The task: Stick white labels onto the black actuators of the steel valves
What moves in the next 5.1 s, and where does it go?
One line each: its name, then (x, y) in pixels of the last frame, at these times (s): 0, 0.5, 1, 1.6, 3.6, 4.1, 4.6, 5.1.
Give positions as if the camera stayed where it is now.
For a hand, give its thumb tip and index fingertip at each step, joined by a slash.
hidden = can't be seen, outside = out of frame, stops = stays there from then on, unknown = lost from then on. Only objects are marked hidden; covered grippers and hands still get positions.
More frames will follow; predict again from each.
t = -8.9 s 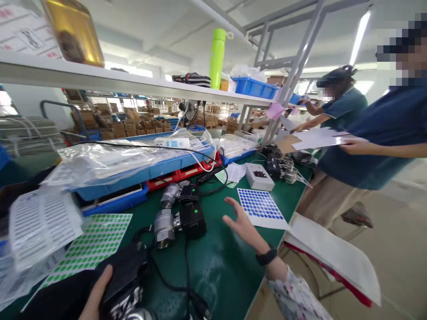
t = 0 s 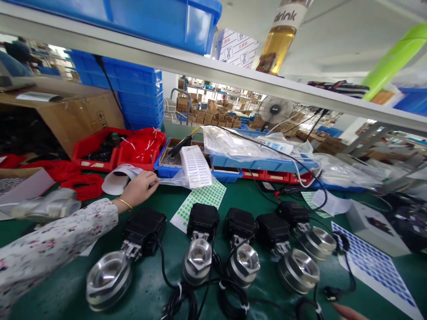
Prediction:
sheet of small white labels: (167, 180) (148, 173) (231, 256) (219, 225) (202, 230) (207, 219) (212, 229) (210, 229)
left hand: (159, 184)/(157, 186) (138, 145)/(138, 147) (189, 286)/(197, 277) (165, 262)/(184, 253) (194, 224)/(201, 213) (208, 229)/(210, 217) (208, 229)/(212, 219) (203, 223)/(204, 212)

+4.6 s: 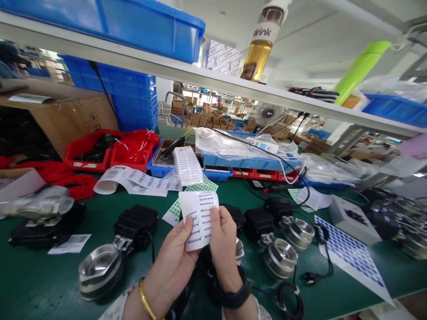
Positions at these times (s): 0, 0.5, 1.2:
sheet of small white labels: (198, 218) (197, 218) (193, 206)

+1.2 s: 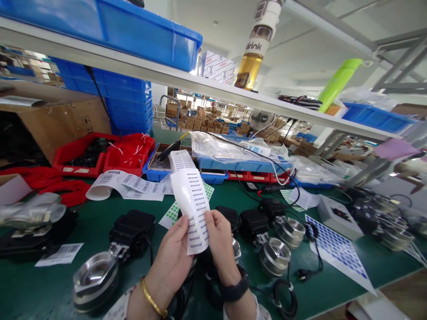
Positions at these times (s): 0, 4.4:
sheet of small white labels: (191, 209) (164, 219)
left hand: (192, 217)/(194, 210) (107, 160)/(102, 150)

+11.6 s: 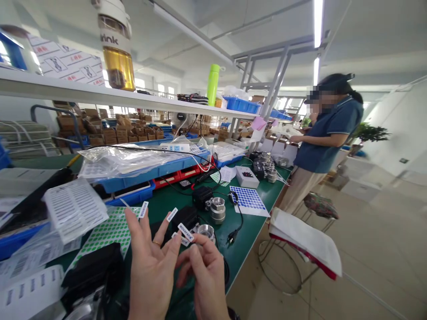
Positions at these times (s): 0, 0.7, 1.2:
small white labels: (185, 234) (190, 263) (196, 230)
left hand: (184, 228)/(128, 209) (189, 240)/(146, 206) (197, 223)/(161, 189)
right hand: (191, 243)/(185, 239) (193, 250)/(185, 258) (190, 245)/(188, 224)

